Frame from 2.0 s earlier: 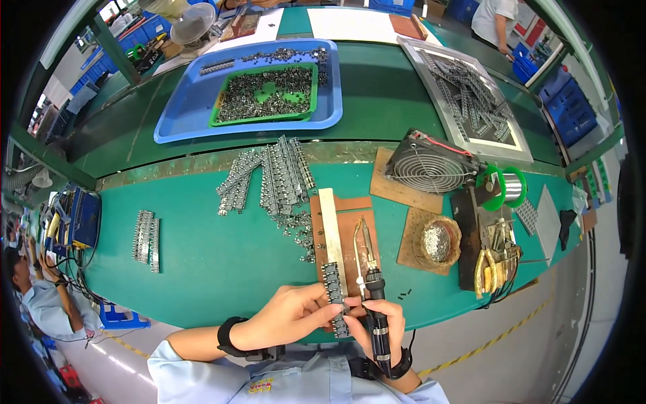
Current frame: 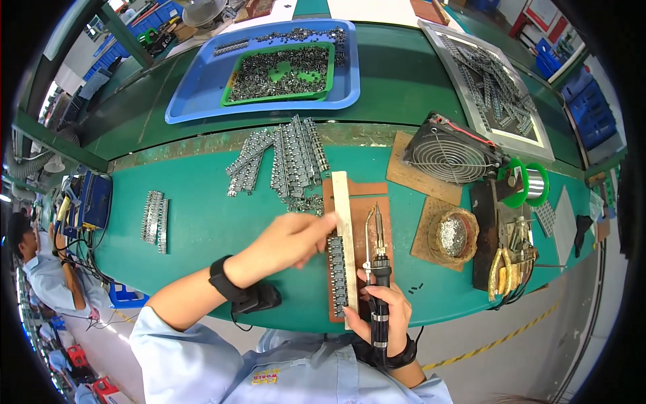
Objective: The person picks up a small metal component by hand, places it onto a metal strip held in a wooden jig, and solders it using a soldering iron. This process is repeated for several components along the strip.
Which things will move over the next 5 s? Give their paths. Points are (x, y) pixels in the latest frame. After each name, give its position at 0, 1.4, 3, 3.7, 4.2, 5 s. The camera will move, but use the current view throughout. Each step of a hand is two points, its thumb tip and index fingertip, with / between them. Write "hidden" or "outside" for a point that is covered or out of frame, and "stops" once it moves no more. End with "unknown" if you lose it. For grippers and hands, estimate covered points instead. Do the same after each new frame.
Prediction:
black-handled soldering iron: (381, 278) (383, 278) (384, 276) (383, 279) (382, 278) (403, 281)
small metal component: hidden hidden (304, 233) (329, 246) stops
left hand: (332, 235)/(324, 239) (234, 226)/(238, 218) (295, 235)/(296, 226) (323, 246)/(323, 242) (325, 246)/(327, 244) (324, 249)/(329, 256)
right hand: (348, 308)/(372, 288) (358, 305)/(377, 288) (361, 304)/(379, 288) (359, 307)/(377, 291) (358, 308)/(376, 290) (395, 322)/(421, 286)

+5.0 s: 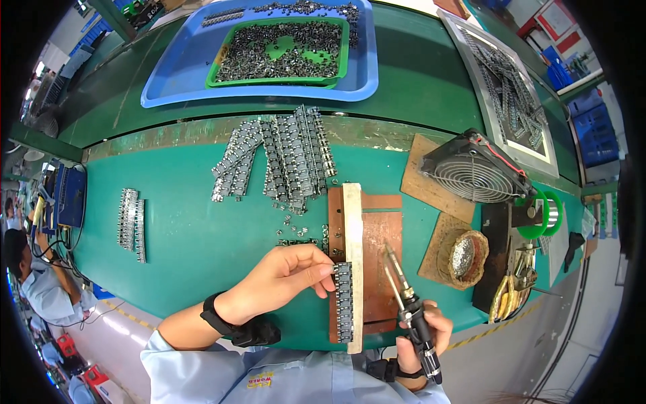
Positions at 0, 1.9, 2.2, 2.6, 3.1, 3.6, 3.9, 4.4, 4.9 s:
black-handled soldering iron: (412, 306) (385, 326) (385, 327) (402, 320) (399, 319) (408, 318) stops
small metal component: hidden hidden hidden hidden hidden (317, 269) (323, 275) (334, 281) (333, 280)
right hand: (402, 350)/(428, 310) (379, 353)/(398, 325) (379, 353)/(398, 325) (395, 352)/(415, 323) (392, 353)/(412, 320) (399, 353)/(420, 321) (400, 353)/(422, 321) (399, 353)/(420, 322) (396, 347)/(417, 323)

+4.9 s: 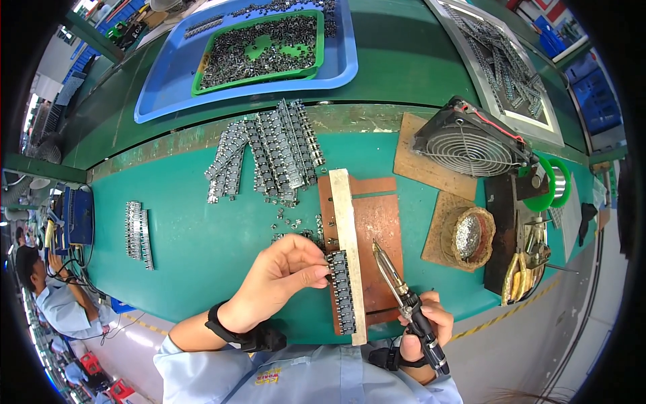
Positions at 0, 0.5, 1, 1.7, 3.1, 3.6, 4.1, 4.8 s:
black-handled soldering iron: (410, 306) (408, 306) (409, 306) (408, 306) (386, 317) (389, 319) (408, 315) (412, 309)
right hand: (402, 337)/(423, 310) (400, 338)/(423, 310) (398, 338)/(422, 310) (399, 338)/(421, 311) (387, 347)/(400, 317) (391, 349)/(402, 321) (401, 354)/(417, 318) (409, 349)/(425, 313)

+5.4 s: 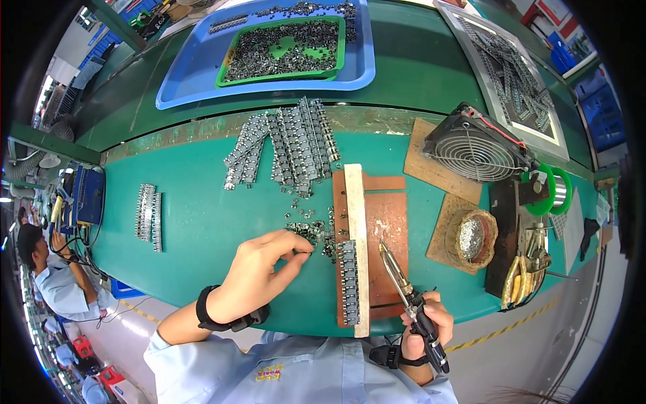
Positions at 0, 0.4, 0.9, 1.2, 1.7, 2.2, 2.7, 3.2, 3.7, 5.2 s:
black-handled soldering iron: (415, 304) (413, 304) (413, 304) (414, 304) (414, 300) (414, 302) (412, 302) (409, 303) (415, 316) (390, 321)
small metal component: hidden hidden hidden hidden hidden (318, 261) (339, 265) (339, 266) (339, 268) hidden
left hand: (302, 259)/(305, 251) (307, 260)/(307, 251) (303, 255)/(303, 249) (300, 255)/(301, 238) (272, 218)/(275, 208) (308, 265)/(308, 255) (332, 269)/(331, 247) (332, 265)/(332, 248) (332, 267)/(337, 272) unknown
right hand: (409, 343)/(427, 308) (409, 341)/(425, 308) (408, 342)/(424, 309) (408, 341)/(426, 308) (408, 341)/(426, 305) (408, 340)/(426, 305) (407, 338)/(424, 309) (401, 336)/(421, 309) (407, 348)/(426, 320) (387, 350)/(404, 324)

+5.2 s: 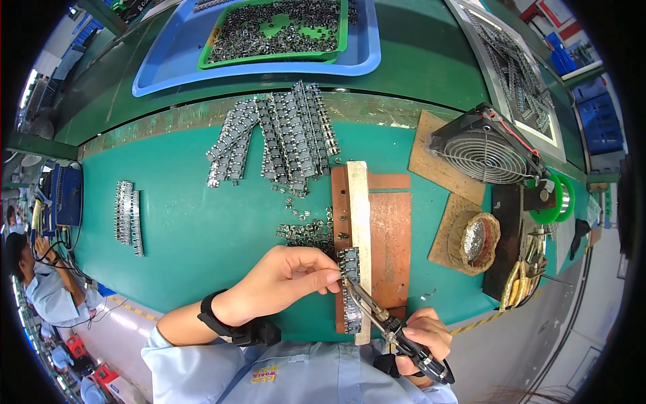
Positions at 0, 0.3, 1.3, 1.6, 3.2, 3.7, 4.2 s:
black-handled soldering iron: (392, 327) (391, 327) (426, 304) (427, 303) (420, 310) (421, 313) (396, 335)
right hand: (389, 357)/(406, 331) (389, 356)/(406, 331) (417, 343)/(437, 306) (417, 342)/(436, 305) (411, 347)/(432, 316) (410, 349)/(432, 319) (386, 362)/(407, 338)

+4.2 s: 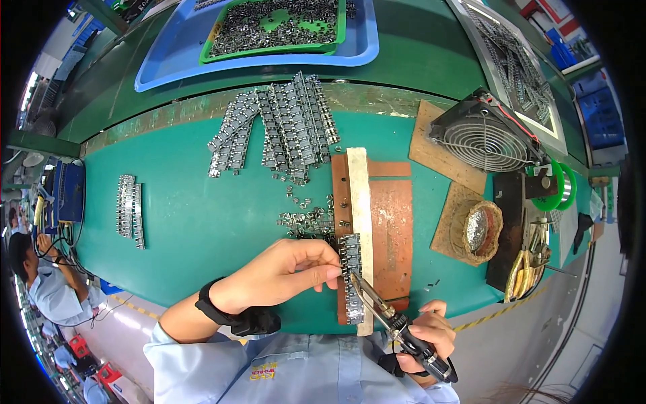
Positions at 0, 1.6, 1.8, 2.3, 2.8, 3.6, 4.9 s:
black-handled soldering iron: (399, 326) (393, 326) (395, 326) (423, 299) stops
small metal component: hidden hidden hidden hidden hidden (322, 276) (339, 279)
left hand: (336, 273)/(338, 275) (337, 273)/(337, 276) (337, 273)/(337, 276) (337, 273)/(339, 275) (323, 263)/(325, 252) (318, 281)/(323, 273) (333, 280)/(336, 280)
right hand: (389, 354)/(410, 330) (388, 354)/(406, 329) (390, 355)/(410, 329) (416, 337)/(435, 302) (416, 335)/(439, 299) (418, 327)/(436, 300) (416, 328)/(434, 301)

